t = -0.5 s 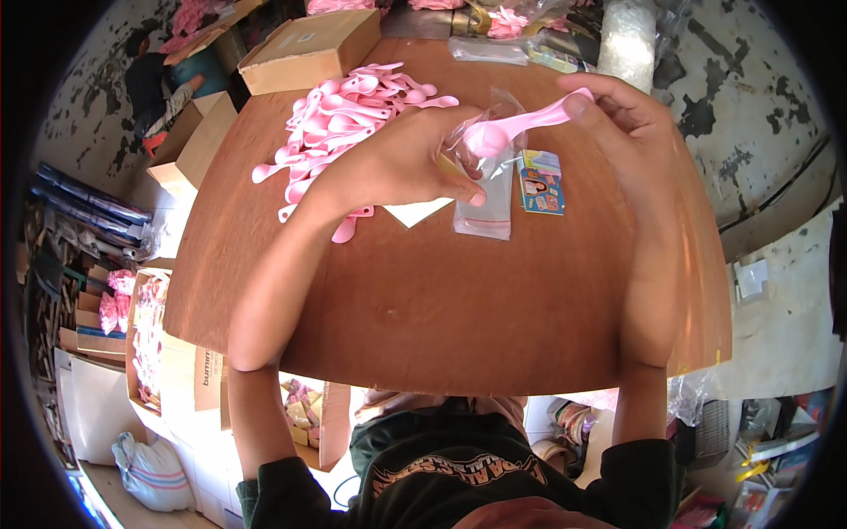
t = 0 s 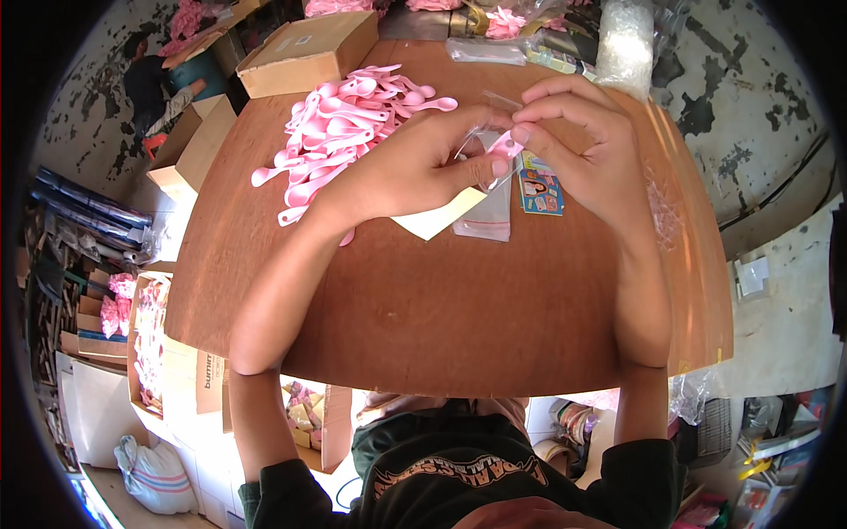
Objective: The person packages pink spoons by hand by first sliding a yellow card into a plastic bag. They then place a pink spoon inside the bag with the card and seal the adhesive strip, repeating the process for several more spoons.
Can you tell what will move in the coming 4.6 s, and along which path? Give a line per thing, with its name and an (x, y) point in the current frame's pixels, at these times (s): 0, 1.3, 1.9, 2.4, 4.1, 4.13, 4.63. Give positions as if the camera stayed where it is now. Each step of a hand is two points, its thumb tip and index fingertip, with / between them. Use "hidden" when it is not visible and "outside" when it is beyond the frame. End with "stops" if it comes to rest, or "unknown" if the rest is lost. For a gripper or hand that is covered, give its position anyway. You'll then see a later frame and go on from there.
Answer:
pink plastic spoon: (495, 151) (497, 135) (485, 107) (529, 126) (504, 125) stops
clear plastic bag with yellow card: (453, 192) (459, 183) (460, 170) (513, 138) (500, 152) (501, 152) (500, 162)
thin clear adhesive backing strip: hidden (629, 130) (626, 178) hidden hidden hidden hidden
left hand: (509, 172)/(514, 126) (504, 162)/(525, 85) (501, 116)/(496, 69) (521, 135)/(457, 17) (473, 92)/(483, 87) (472, 92)/(480, 87) (461, 95)/(474, 73)
right hand: (520, 131)/(526, 121) (695, 124)/(682, 113) (627, 156)/(625, 147) (530, 75)/(519, 77) (544, 110)/(535, 97) (545, 108)/(536, 94) (559, 111)/(543, 95)

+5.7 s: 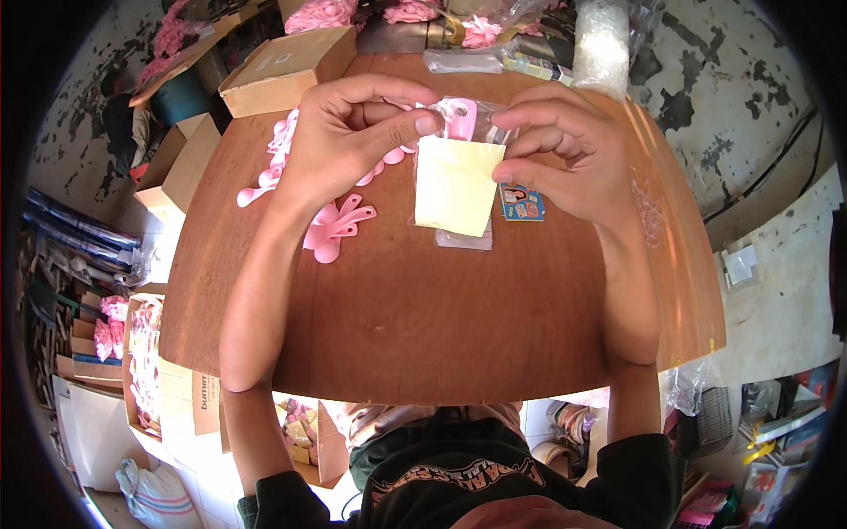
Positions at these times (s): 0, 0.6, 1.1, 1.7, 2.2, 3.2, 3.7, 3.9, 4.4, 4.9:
pink plastic spoon: (459, 130) (479, 115) hidden hidden hidden hidden hidden hidden hidden hidden
clear plastic bag with yellow card: (458, 172) (471, 158) (302, 432) hidden hidden hidden hidden hidden hidden hidden
empty clear plastic bag: (464, 195) (464, 195) (464, 195) (464, 196) (462, 196) (413, 191) (416, 187) (410, 188) (407, 193) (414, 198)
left hand: (425, 123)/(430, 98) (447, 161)/(454, 68) (288, 440)/(292, 409) (387, 467)/(410, 441) (433, 238)/(438, 222) (429, 211)/(432, 203) (427, 213)/(429, 207) (424, 215)/(428, 208) (431, 212)/(436, 205) (436, 221)/(433, 216)
right hand: (500, 170)/(495, 123) (505, 165)/(508, 108) (561, 117)/(552, 86) (479, 218)/(478, 213) (475, 210)/(471, 210) (721, 458)/(740, 439) (658, 518)/(693, 522) (643, 521)/(683, 526) (530, 349)/(520, 336) (396, 140)/(399, 131)

